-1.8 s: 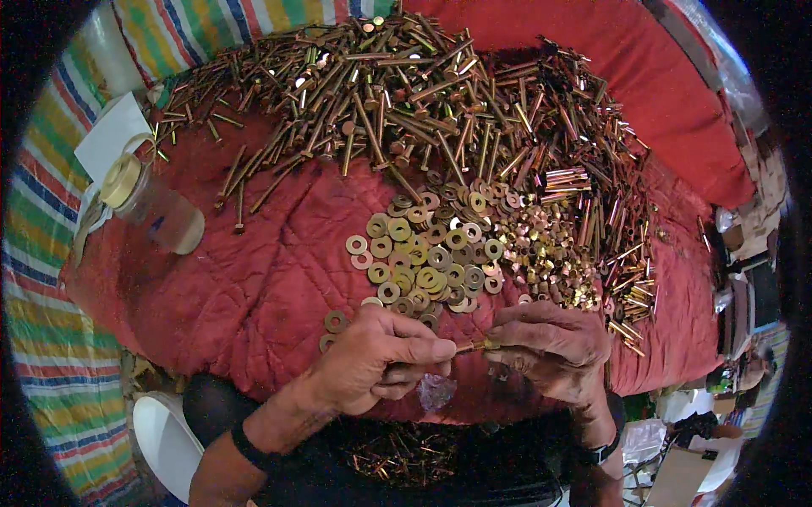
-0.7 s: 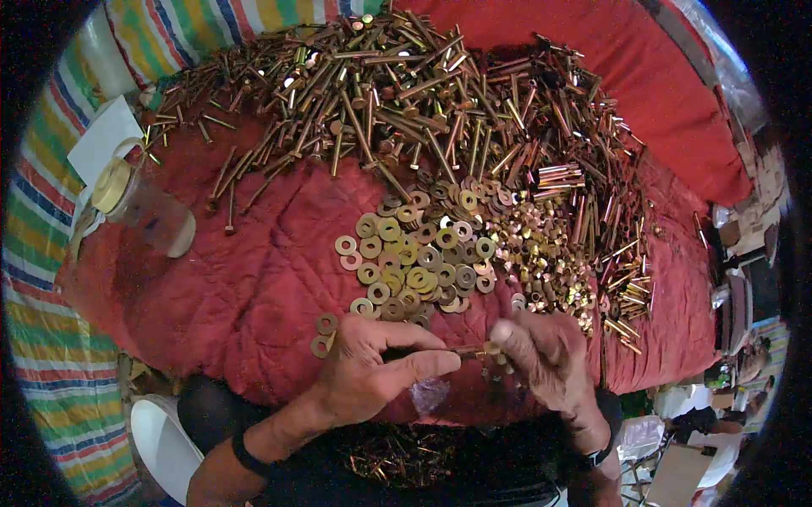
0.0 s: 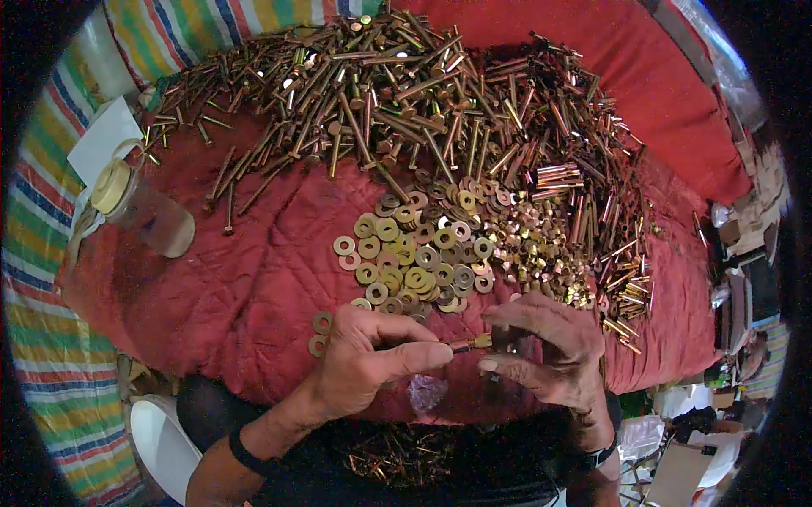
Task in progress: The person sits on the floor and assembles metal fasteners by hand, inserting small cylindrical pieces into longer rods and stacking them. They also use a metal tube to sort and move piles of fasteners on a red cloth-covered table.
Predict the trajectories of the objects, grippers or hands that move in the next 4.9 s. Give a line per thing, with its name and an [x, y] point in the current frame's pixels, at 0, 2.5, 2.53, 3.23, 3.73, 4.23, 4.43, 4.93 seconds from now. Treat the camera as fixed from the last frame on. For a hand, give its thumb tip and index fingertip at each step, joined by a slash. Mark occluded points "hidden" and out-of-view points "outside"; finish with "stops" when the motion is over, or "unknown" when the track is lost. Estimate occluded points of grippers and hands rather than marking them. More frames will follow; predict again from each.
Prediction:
long brass bolt: [256, 194] [285, 181] [282, 189] [403, 312] [422, 342] [413, 347] stops
flat brass washer: hidden hidden hidden [470, 295] [457, 327] [453, 340] stops
metal sleeve tube: hidden hidden hidden [523, 302] [497, 349] [510, 349] [510, 347] [530, 304]
left hand: [444, 354]/[444, 353] [277, 197]/[276, 176] [277, 201]/[276, 179] [417, 312]/[431, 301] [440, 343]/[444, 324] [436, 351]/[438, 336] [430, 360]/[434, 342] [436, 357]/[437, 344]
right hand: [482, 358]/[497, 322] [475, 294]/[479, 265] [472, 291]/[476, 263] [487, 299]/[487, 293] [480, 350]/[477, 319] [483, 348]/[466, 304] [485, 352]/[470, 305] [554, 290]/[549, 251]

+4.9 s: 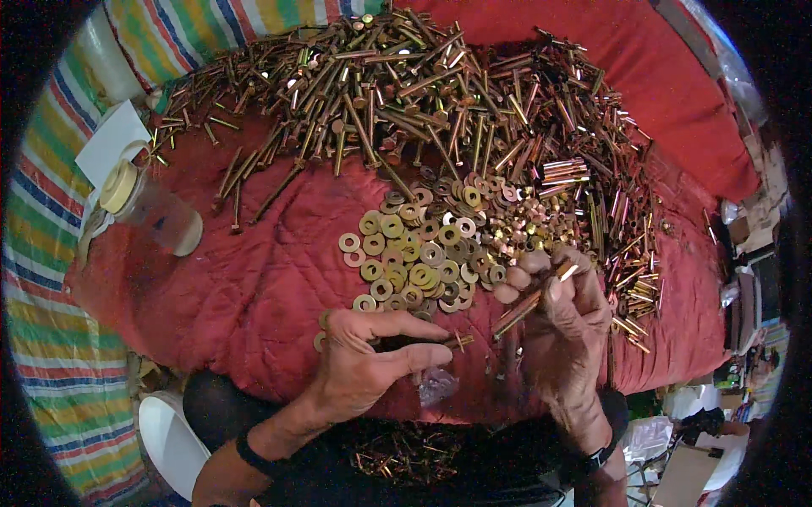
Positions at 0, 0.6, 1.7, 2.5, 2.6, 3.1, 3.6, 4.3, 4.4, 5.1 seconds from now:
long brass bolt: [416, 342] [410, 353] [416, 337] [422, 370] [421, 377] [432, 368] [431, 367] [367, 365] [372, 365] hidden
flat brass washer: [458, 341] [428, 348] hidden hidden hidden hidden hidden hidden hidden hidden
metal sleeve tube: [534, 300] [486, 321] [422, 335] [419, 371] [415, 378] hidden hidden hidden hidden hidden
left hand: [440, 354]/[441, 341] [400, 311]/[420, 303] [435, 336]/[442, 324] [431, 356]/[438, 374] [433, 362]/[440, 381] [440, 360]/[444, 368] [445, 363]/[447, 371] [376, 352]/[375, 336] [378, 354]/[379, 336] [379, 344]/[429, 337]
right hand: [558, 286]/[554, 246] [498, 319]/[505, 287] [510, 302]/[513, 264] [483, 373]/[481, 353] [485, 374]/[482, 354] [491, 393]/[474, 336] [496, 396]/[478, 334] [438, 347]/[441, 342] [438, 342]/[439, 339] [420, 360]/[434, 344]

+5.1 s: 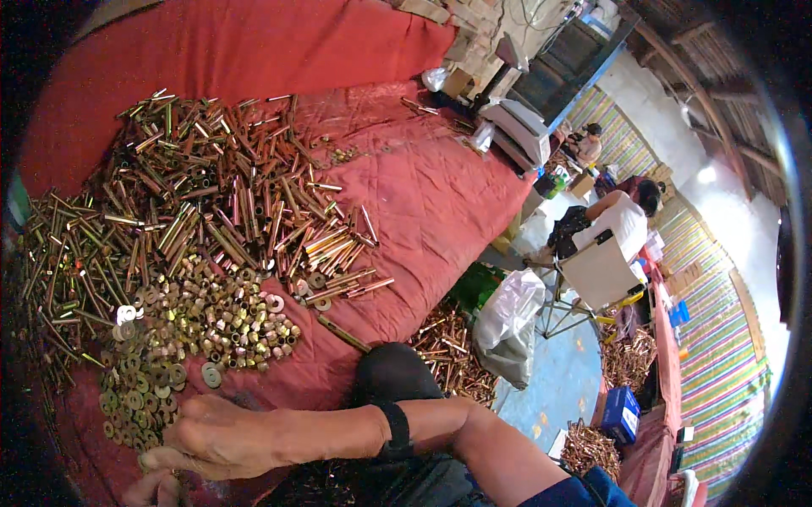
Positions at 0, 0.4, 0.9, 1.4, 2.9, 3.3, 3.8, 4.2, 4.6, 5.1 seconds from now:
left hand: [171, 481]/[163, 465] [169, 481]/[173, 467] [162, 473]/[186, 480] outside [195, 390]/[143, 360] unknown
right hand: [190, 475]/[194, 455] [189, 478]/[187, 459] [188, 478]/[186, 457] [163, 429]/[187, 419] [221, 403]/[202, 383] [205, 375]/[204, 358] [220, 354]/[226, 352] [276, 417]/[282, 415] [266, 474]/[253, 466] [262, 479]/[221, 466]

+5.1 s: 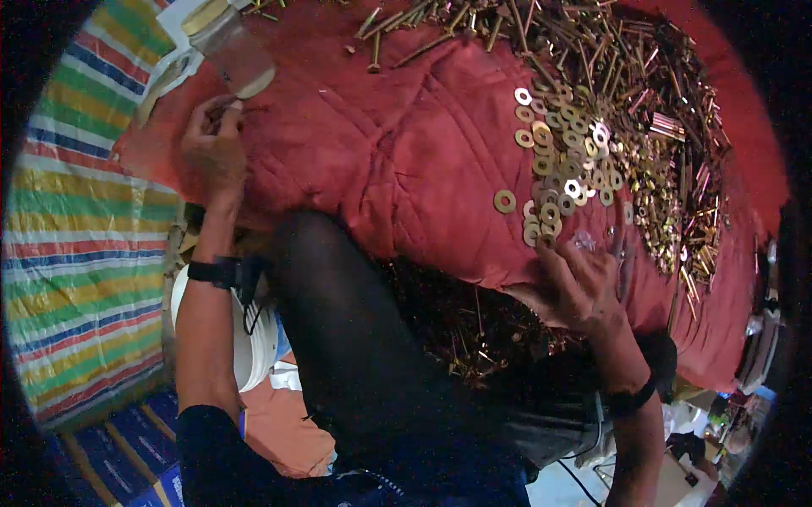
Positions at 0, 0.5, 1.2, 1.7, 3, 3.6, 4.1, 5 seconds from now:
left hand: [235, 104]/[230, 100] [237, 89]/[239, 97] [252, 187]/[276, 174] [384, 229]/[382, 225] [359, 115]/[356, 112] [351, 115]/[349, 113] [346, 114]/[343, 111] unknown
right hand: [521, 291]/[543, 249] [525, 289]/[546, 247] [532, 280]/[555, 238] [529, 277]/[545, 235] [537, 305]/[554, 258] [552, 323]/[560, 280] [555, 326]/[577, 276] [553, 310]/[565, 259]

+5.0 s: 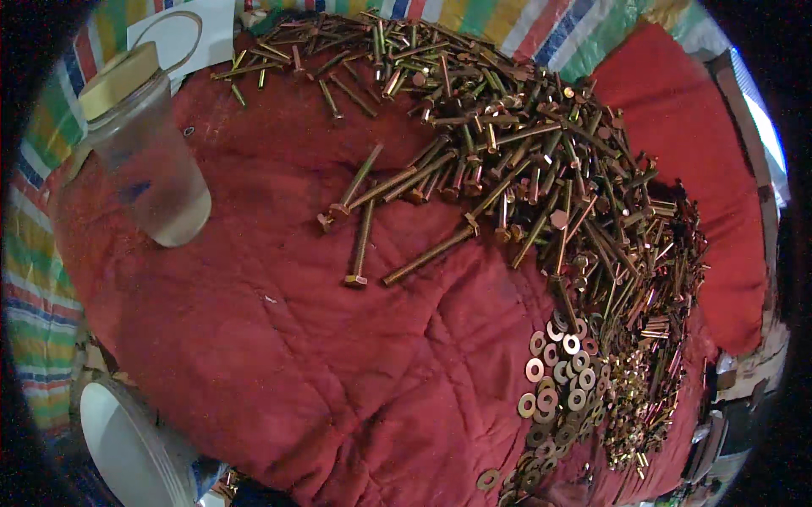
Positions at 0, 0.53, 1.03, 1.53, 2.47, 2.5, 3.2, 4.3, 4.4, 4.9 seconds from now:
pile of brass washers: [558, 393] [558, 393] [558, 393] [558, 393] [575, 390] [570, 387] [534, 362] [567, 414] stops
right hand: outside/[529, 486] outside/[526, 488] outside/[517, 489] [477, 500]/[493, 454] [433, 486]/[461, 445] [439, 471]/[466, 427] [539, 379]/[562, 340] outside outside outside

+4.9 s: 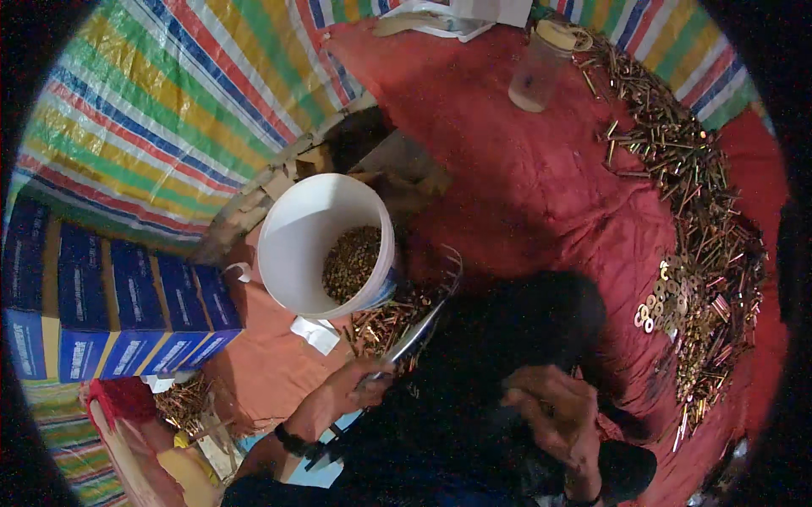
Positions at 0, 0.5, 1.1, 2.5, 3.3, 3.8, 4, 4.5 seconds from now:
metal hand rake: [414, 333] [512, 346] [752, 244] [705, 218] [685, 207] [646, 225] [629, 246] [691, 244]
pile of long brass bolts: [672, 146] [672, 146] [672, 146] [675, 142] [678, 147] [681, 161] [679, 178] [712, 187]
left hand: [383, 367]/[388, 360] [435, 421]/[457, 393] [622, 294]/[609, 287] [726, 225]/[714, 214] [696, 227]/[689, 221] [663, 252]/[650, 244] [638, 276]/[622, 266] [685, 300]/[684, 287]
right hand: [513, 404]/[514, 395] [433, 420]/[443, 381] [745, 288]/[719, 296] [689, 227]/[687, 228] [674, 217]/[657, 242] [632, 252]/[613, 270] [609, 279]/[586, 297] [656, 307]/[642, 307]

